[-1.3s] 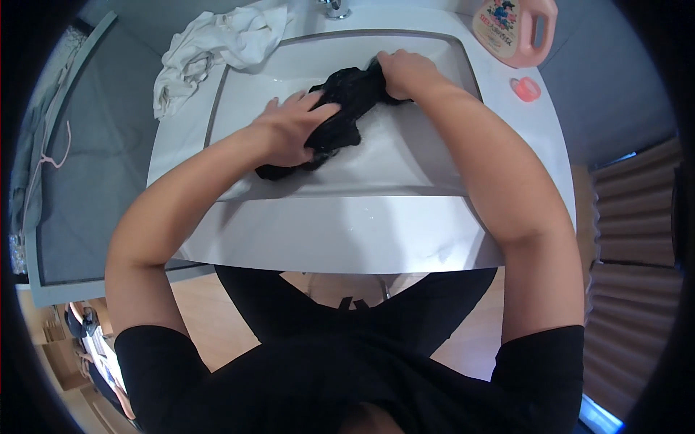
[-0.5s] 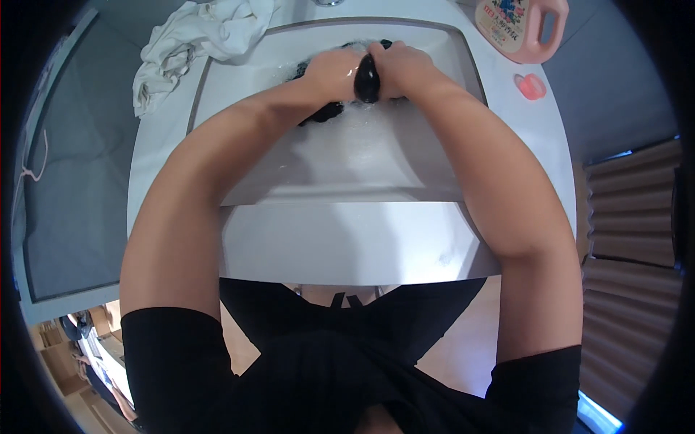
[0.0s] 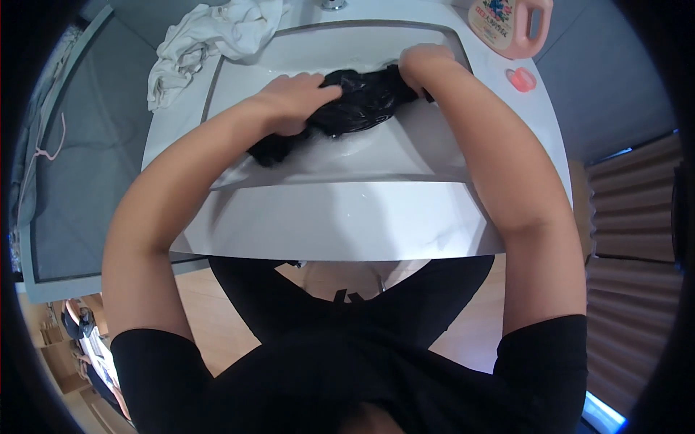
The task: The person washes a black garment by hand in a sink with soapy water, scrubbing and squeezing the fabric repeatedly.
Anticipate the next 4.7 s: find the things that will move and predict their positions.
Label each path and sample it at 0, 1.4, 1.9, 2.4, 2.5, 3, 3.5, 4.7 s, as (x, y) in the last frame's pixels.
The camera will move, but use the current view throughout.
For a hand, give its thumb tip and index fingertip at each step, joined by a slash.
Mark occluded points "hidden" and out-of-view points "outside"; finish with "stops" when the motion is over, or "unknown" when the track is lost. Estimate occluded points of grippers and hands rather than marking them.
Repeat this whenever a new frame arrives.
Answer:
black garment: (347, 104) (342, 118) (329, 125) (365, 103) (358, 101) (334, 108) (310, 128) (333, 111)
left hand: (303, 118)/(331, 99) (347, 91)/(349, 80) (332, 143)/(331, 105) (374, 86)/(367, 75) (378, 80)/(373, 73) (305, 139)/(329, 92) (296, 160)/(312, 101) (287, 136)/(293, 98)
right hand: (423, 88)/(416, 73) (394, 72)/(397, 63) (365, 130)/(341, 91) (390, 78)/(389, 49) (389, 73)/(390, 46) (377, 106)/(366, 76) (343, 137)/(335, 94) (342, 140)/(316, 95)

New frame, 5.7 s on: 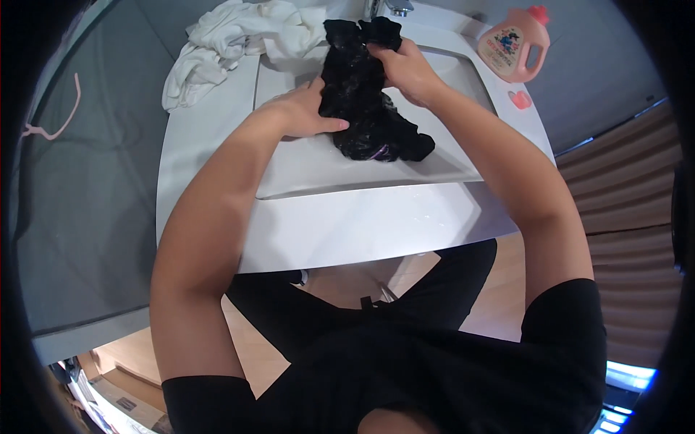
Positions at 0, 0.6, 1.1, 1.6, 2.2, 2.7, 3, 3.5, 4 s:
black garment: (364, 98) (351, 50) (382, 81) (373, 121) (376, 122) (374, 117) (357, 118) (380, 124) (373, 116)
left hand: (341, 122)/(324, 79) (356, 100)/(341, 75) (314, 77)/(324, 63) (334, 142)/(326, 128) (343, 102)/(328, 106) (355, 50)/(366, 72) (311, 45)/(332, 59) (387, 63)/(389, 92) (344, 42)/(352, 63)
right hand: (371, 48)/(364, 50) outside (471, 44)/(456, 40) (446, 90)/(445, 95) (466, 47)/(455, 49) (366, 61)/(370, 93) (367, 86)/(379, 105) (387, 91)/(395, 88) (385, 59)/(383, 83)

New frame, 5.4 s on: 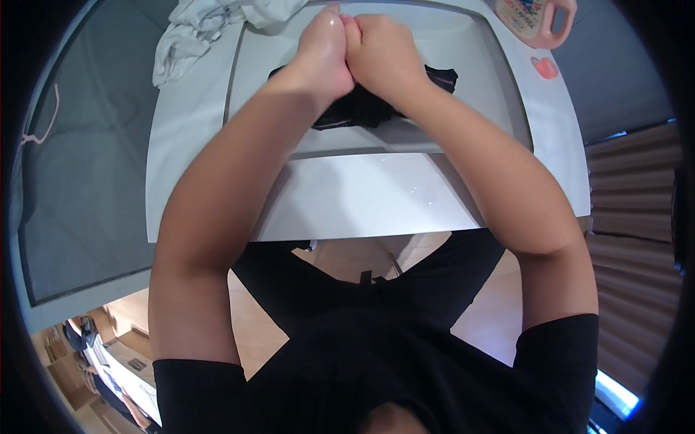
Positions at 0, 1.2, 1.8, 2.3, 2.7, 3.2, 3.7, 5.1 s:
black garment: (361, 106) (384, 97) (389, 84) (371, 73) (363, 68) (347, 70) (361, 80) (394, 94)
left hand: (352, 10)/(372, 20) (352, 13)/(373, 27) (380, 3)/(394, 27) outside/(354, 14) (344, 2)/(371, 18) outside/(348, 20) (357, 12)/(372, 23) (348, 14)/(373, 35)
right hand: (352, 10)/(358, 32) (361, 8)/(365, 30) outside/(388, 6) (379, 25)/(369, 31) (382, 1)/(367, 25) (347, 87)/(381, 96) (363, 28)/(379, 58) (367, 9)/(372, 44)

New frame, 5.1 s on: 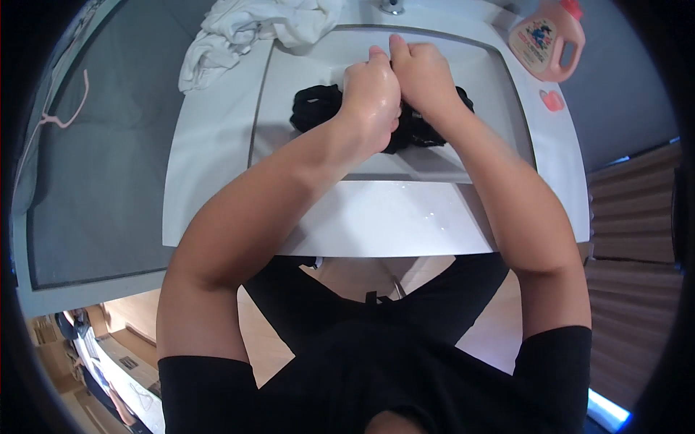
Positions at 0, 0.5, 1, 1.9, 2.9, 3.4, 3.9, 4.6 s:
black garment: (404, 125) (403, 124) (400, 125) (355, 127) (373, 105) (370, 105) (377, 124) (357, 132)
left hand: (364, 45)/(386, 68) (361, 47)/(383, 66) (359, 42)/(379, 60) (341, 27)/(360, 59) (360, 25)/(374, 43) (347, 24)/(350, 61) (361, 35)/(381, 64) (352, 32)/(374, 60)
right hand: (382, 42)/(385, 76) (378, 35)/(381, 74) (377, 40)/(381, 77) (360, 59)/(360, 91) (398, 64)/(400, 67) (379, 53)/(388, 90) (386, 46)/(385, 80) (374, 48)/(371, 86)

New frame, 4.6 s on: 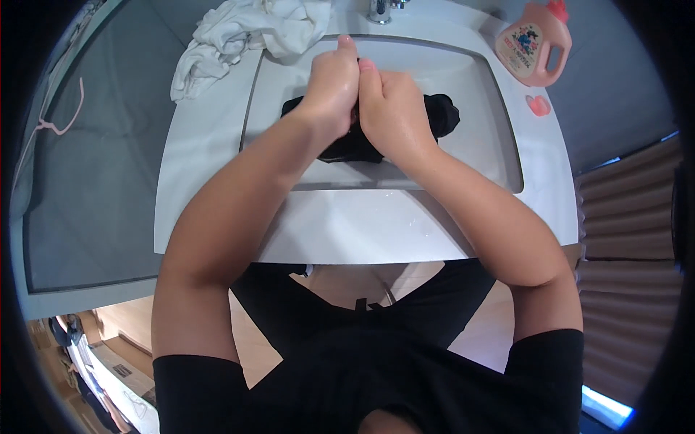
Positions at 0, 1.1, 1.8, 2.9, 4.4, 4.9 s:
black garment: (354, 139) (379, 137) (389, 119) (372, 113) (384, 135) (395, 126)
left hand: (352, 41)/(372, 69) (365, 46)/(380, 76) (382, 35)/(385, 74) (329, 32)/(343, 33) (364, 48)/(378, 74) (371, 54)/(385, 84)
right hand: (372, 57)/(369, 94) (374, 57)/(374, 89) (409, 28)/(410, 65) (389, 75)/(393, 89) (380, 45)/(372, 83) (390, 34)/(382, 75)

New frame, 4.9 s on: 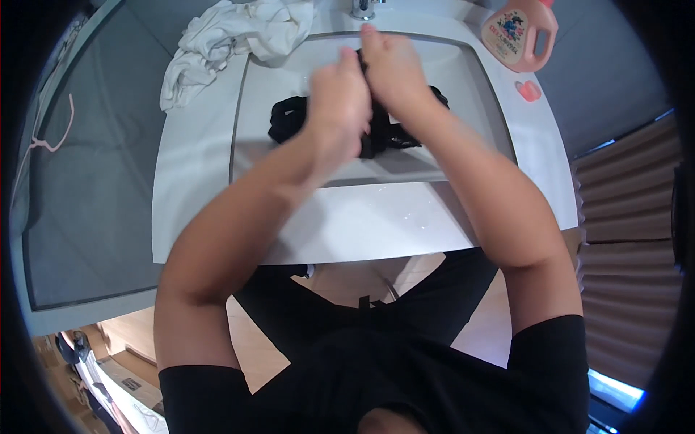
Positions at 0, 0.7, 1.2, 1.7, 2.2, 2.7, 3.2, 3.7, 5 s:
black garment: (378, 122) (363, 131) (348, 138) (365, 132) (393, 122) (364, 123) (347, 115) (347, 112) (353, 141)
left hand: (349, 51)/(365, 80) (327, 41)/(348, 67) (331, 38)/(353, 65) (346, 28)/(360, 57) (365, 37)/(373, 75) (391, 98)/(382, 71) (359, 54)/(357, 71) (331, 27)/(330, 23) (332, 43)/(356, 66)
right hand: (366, 29)/(361, 72) (348, 49)/(350, 88) (354, 50)/(353, 89) (353, 49)/(360, 81) (372, 31)/(379, 57) (394, 24)/(386, 64) (389, 39)/(361, 75) (390, 40)/(383, 77) (357, 35)/(357, 73)

